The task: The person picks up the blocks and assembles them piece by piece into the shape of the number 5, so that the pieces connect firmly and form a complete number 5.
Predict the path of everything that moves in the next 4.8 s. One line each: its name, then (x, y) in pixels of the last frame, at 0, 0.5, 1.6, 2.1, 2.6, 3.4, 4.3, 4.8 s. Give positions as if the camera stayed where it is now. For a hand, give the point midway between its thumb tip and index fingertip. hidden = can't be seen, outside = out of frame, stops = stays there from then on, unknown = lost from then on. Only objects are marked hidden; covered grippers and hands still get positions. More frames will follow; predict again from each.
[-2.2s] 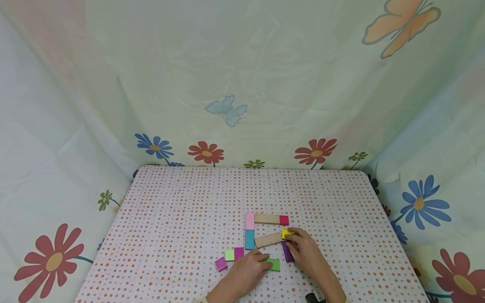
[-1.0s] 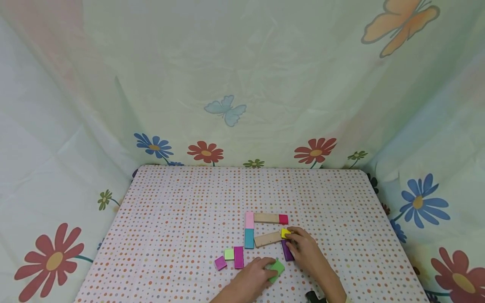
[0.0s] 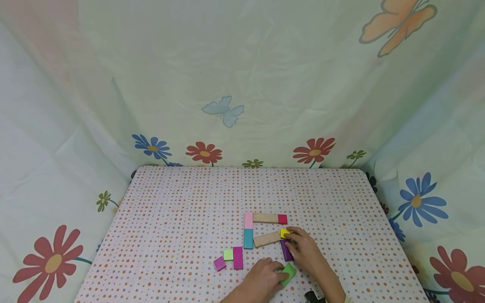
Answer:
magenta rectangular block: (238, 258) (238, 258) hidden (239, 254) (239, 257) (250, 269) (252, 274) (255, 277)
left hand: (297, 282) (299, 281) (272, 258) (258, 258) (255, 262) (266, 275) (264, 275) (268, 278)

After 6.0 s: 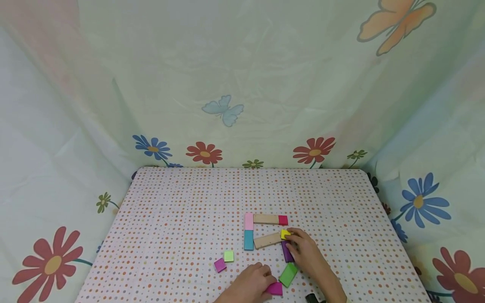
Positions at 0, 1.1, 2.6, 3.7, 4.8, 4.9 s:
light green square block: (229, 256) (229, 256) (245, 272) (253, 279) stops
left hand: (284, 291) (281, 278) (258, 275) (264, 283) (266, 281) (263, 276)

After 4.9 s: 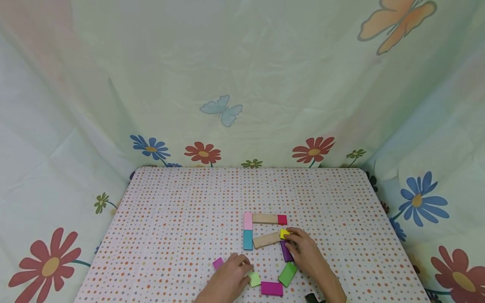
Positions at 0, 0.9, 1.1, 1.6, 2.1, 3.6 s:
magenta square block: (219, 264) hidden hidden (236, 272) (241, 272) (245, 274)
left hand: (262, 276) (243, 266) (251, 271) (251, 275) (254, 274) (262, 274)

